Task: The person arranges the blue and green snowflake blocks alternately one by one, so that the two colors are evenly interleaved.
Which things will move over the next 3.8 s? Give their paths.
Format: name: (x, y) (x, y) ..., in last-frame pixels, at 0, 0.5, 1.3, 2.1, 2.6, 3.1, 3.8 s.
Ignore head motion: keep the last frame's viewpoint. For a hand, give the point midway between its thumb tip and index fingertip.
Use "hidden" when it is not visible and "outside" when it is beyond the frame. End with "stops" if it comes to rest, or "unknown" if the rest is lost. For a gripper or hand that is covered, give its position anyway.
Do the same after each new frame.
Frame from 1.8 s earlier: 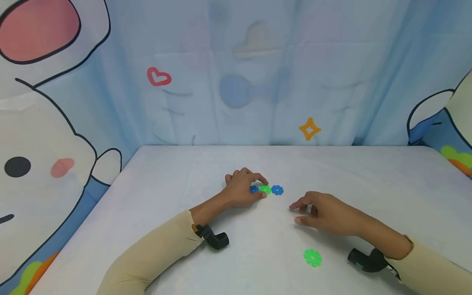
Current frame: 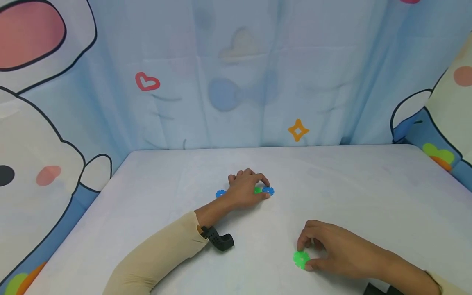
green snowflake block: (302, 259) (299, 262) (298, 265) (294, 266) (295, 265) (290, 217) (282, 190)
right hand: (311, 256) (308, 258) (308, 263) (304, 263) (305, 262) (300, 214) (293, 188)

